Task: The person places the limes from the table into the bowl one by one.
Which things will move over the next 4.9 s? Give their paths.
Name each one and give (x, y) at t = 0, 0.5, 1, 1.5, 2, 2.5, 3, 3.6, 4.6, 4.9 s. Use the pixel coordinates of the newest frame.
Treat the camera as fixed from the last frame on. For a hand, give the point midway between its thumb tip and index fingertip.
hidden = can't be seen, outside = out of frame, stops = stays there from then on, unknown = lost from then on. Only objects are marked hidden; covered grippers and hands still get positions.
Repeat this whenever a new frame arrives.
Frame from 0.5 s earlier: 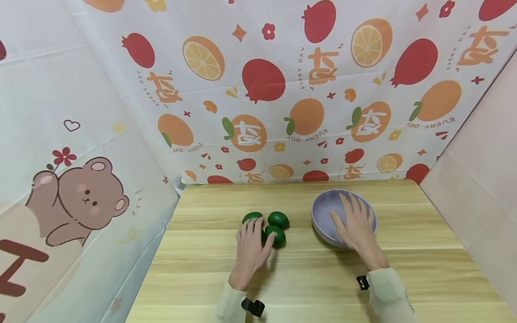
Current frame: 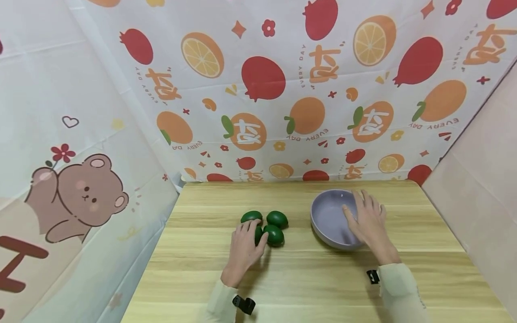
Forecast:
green lime: (256, 235) (256, 235) (256, 235) (256, 235) (256, 235) (256, 237) (253, 240) (256, 225) (286, 207) (296, 206)
left hand: (251, 228) (246, 233) (245, 235) (245, 237) (247, 236) (246, 238) (243, 239) (247, 224) (281, 208) (291, 207)
right hand: (336, 198) (343, 200) (348, 206) (350, 208) (353, 210) stops

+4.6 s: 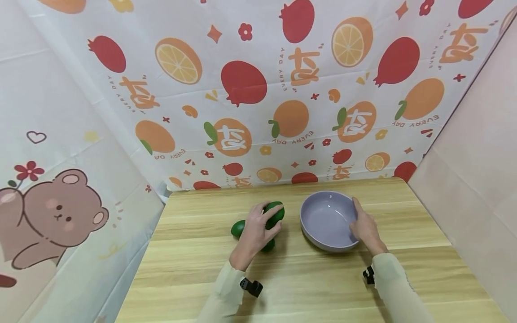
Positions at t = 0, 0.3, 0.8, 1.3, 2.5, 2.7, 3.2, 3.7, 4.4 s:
green lime: (273, 213) (283, 211) (303, 210) (320, 215) (328, 224) stops
left hand: (268, 214) (279, 213) (300, 213) (315, 215) (321, 225) stops

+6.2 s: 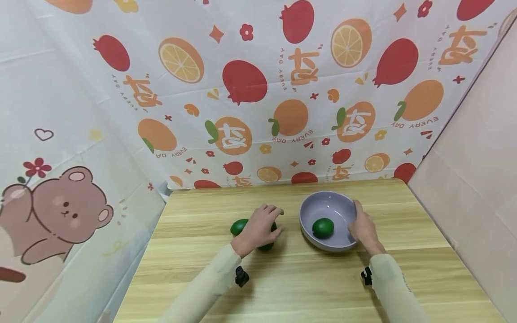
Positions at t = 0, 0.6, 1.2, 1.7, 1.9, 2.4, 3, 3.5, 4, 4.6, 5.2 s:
green lime: (264, 242) (264, 242) (264, 242) (264, 242) (264, 242) (263, 241) (263, 240) (264, 235) (266, 229) (274, 220) (287, 213)
left hand: (271, 222) (257, 228) (254, 237) (253, 241) (253, 243) (253, 244) (253, 243) (254, 237) (257, 231) (265, 221) (279, 215)

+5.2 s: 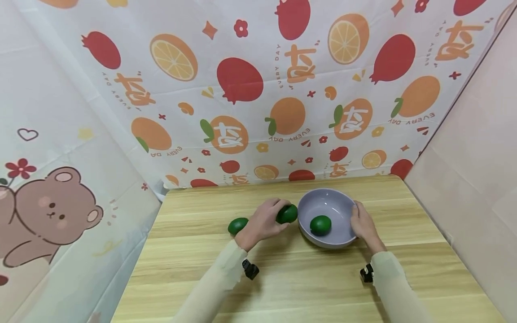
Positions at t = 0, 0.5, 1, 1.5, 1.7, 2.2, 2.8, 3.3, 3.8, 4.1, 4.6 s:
green lime: (286, 214) (298, 206) (307, 202) (314, 200) (316, 201) (320, 199) (319, 202) (316, 206) stops
left hand: (277, 215) (289, 208) (297, 202) (304, 202) (305, 202) (311, 200) (309, 204) (307, 206) stops

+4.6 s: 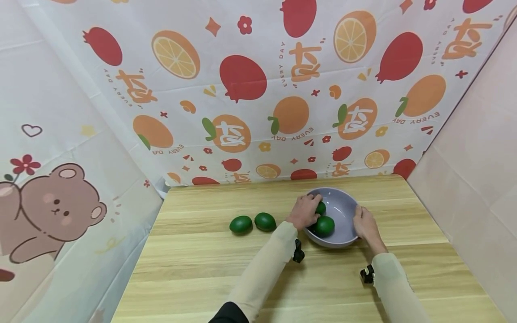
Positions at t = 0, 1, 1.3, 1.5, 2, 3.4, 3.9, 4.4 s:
left hand: (308, 208) (310, 197) (306, 192) (301, 191) (279, 194) (263, 222) (261, 226) (258, 224)

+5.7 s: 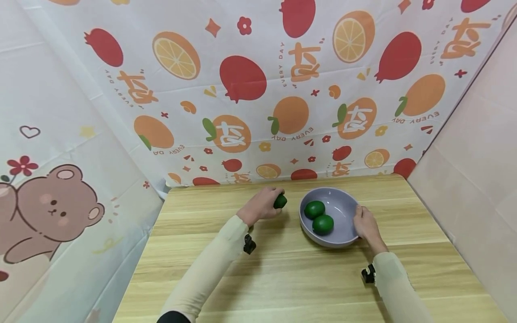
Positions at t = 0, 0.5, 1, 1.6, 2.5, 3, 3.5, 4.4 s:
green lime: (278, 201) (289, 196) (307, 195) (322, 197) (334, 201) (339, 205) (339, 209) (337, 212)
left hand: (270, 203) (281, 198) (298, 198) (313, 201) (325, 203) (331, 207) (331, 210) (328, 212)

